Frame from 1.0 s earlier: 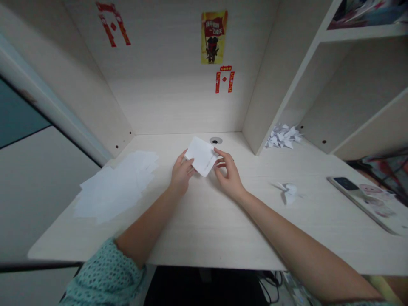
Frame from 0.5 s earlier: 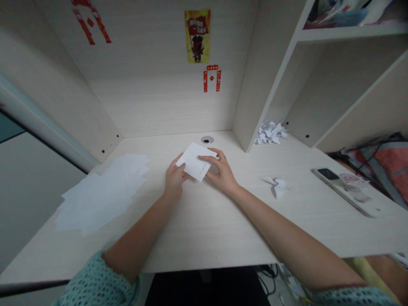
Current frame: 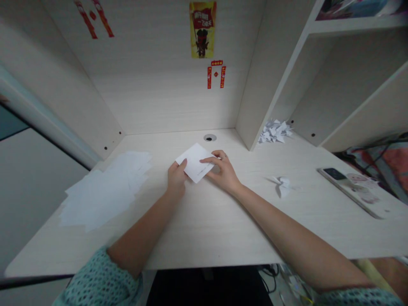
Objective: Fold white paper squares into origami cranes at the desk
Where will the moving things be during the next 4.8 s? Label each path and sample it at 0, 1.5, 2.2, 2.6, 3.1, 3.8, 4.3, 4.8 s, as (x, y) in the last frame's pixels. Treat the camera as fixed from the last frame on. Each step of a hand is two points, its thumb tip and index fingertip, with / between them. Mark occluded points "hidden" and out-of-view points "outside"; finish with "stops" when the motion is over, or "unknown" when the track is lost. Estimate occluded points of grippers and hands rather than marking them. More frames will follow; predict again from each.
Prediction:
left hand: (188, 159)/(189, 156) (199, 161)/(194, 155) (196, 161)/(193, 155) (197, 162)/(193, 154) (196, 161)/(193, 154) (193, 159)/(188, 153) (197, 161)/(193, 156) (193, 160)/(190, 156)
right hand: (203, 172)/(201, 162) (206, 164)/(206, 160) (205, 165)/(204, 158) (204, 165)/(204, 159) (204, 165)/(204, 159) (204, 165)/(206, 153) (201, 169)/(205, 176) (202, 167)/(207, 176)

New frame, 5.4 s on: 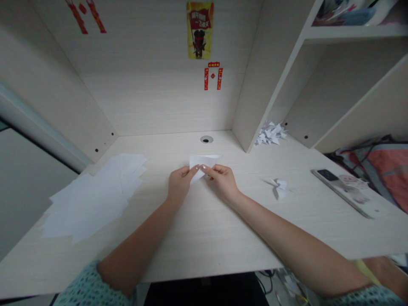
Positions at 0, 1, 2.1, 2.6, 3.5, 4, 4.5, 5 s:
white paper square: (198, 164) (201, 165) (196, 162) (195, 166) (196, 175) (192, 174) (180, 166) (180, 166)
left hand: (200, 168)/(201, 173) (204, 170)/(205, 172) (197, 167)/(199, 165) (187, 161)/(190, 166) (200, 166)/(199, 163) (196, 164)/(196, 165) (180, 155)/(178, 156) (178, 157)/(177, 155)
right hand: (204, 167)/(206, 176) (219, 153)/(221, 164) (205, 165)/(204, 169) (202, 168)/(203, 173) (202, 171)/(201, 175) (197, 173)/(197, 182) (198, 172)/(197, 179) (201, 170)/(201, 177)

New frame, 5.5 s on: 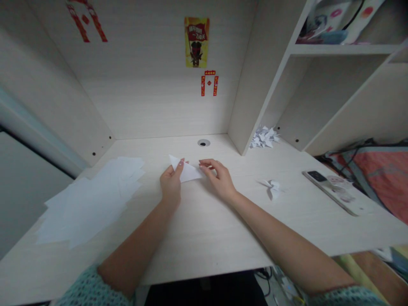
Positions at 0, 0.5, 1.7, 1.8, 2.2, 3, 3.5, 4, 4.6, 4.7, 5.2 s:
white paper square: (186, 171) (188, 176) (194, 169) (193, 169) (201, 167) (198, 163) (193, 162) (193, 159) (193, 166) (193, 166) (193, 170)
left hand: (183, 162)/(184, 161) (186, 163)/(187, 163) (188, 164)/(192, 164) (188, 164)/(191, 163) (195, 169)/(196, 168) (188, 165)/(188, 167) (177, 160)/(182, 165) (176, 160)/(180, 168) (193, 167)/(183, 154) (194, 168)/(184, 154) (191, 167)/(190, 167)
right hand: (203, 168)/(200, 165) (198, 174)/(196, 176) (195, 182)/(198, 164) (197, 178)/(198, 164) (215, 160)/(213, 160) (216, 162)/(211, 160) (203, 172)/(202, 163) (207, 165)/(205, 166) (204, 169)/(203, 169) (204, 168)/(203, 167) (204, 167)/(202, 165)

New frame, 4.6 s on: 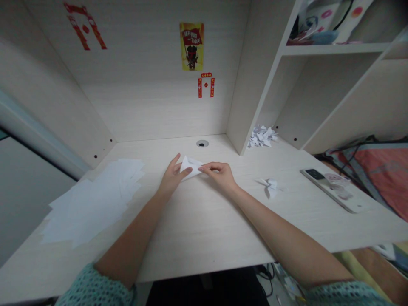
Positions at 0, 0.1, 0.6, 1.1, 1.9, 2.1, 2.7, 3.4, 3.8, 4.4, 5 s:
left hand: (191, 167)/(181, 154) (192, 168)/(183, 155) (189, 167)/(188, 168) (187, 167)/(184, 164) (191, 168)/(190, 169) (190, 168)/(189, 169) (178, 164)/(177, 168) (185, 166)/(183, 169) (199, 172)/(197, 170) (201, 175)/(200, 172) (201, 175)/(200, 173)
right hand: (201, 169)/(201, 169) (202, 168)/(201, 167) (202, 167)/(200, 165) (201, 169)/(199, 166) (205, 165)/(207, 155) (197, 172)/(197, 169) (195, 175)/(196, 178) (195, 174)/(198, 181) (200, 170)/(201, 177) (208, 162)/(210, 169) (215, 157)/(217, 164)

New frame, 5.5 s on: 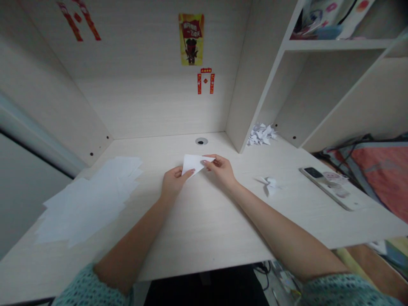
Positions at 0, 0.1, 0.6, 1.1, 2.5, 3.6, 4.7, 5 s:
left hand: (195, 171)/(193, 169) (192, 168)/(189, 165) (190, 167)/(191, 168) (169, 157)/(170, 156) (162, 156)/(162, 155) (181, 161)/(185, 160) (182, 165)/(183, 162) (178, 159)/(183, 156)
right hand: (204, 161)/(204, 158) (204, 161)/(204, 160) (196, 172)/(201, 174) (193, 176)/(198, 176) (198, 169)/(202, 169) (203, 164)/(199, 169) (203, 169)/(198, 160) (204, 162)/(205, 169)

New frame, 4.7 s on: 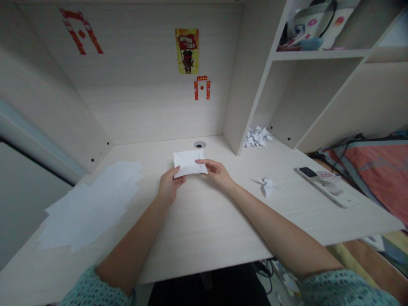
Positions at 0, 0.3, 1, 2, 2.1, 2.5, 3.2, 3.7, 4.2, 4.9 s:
left hand: (181, 168)/(182, 166) (178, 162)/(182, 159) (193, 172)/(191, 167) (193, 172)/(192, 168) (194, 172)/(192, 168) (199, 179)/(196, 178) (196, 173)/(194, 172) (195, 173)/(192, 172) (191, 169)/(184, 161) (166, 161)/(167, 158)
right hand: (202, 172)/(197, 163) (203, 165)/(204, 172) (203, 167)/(207, 164) (202, 167)/(205, 161) (202, 167)/(204, 161) (205, 165)/(207, 157) (198, 173)/(197, 172) (213, 158)/(212, 159) (198, 171)/(199, 172) (195, 176)/(195, 178)

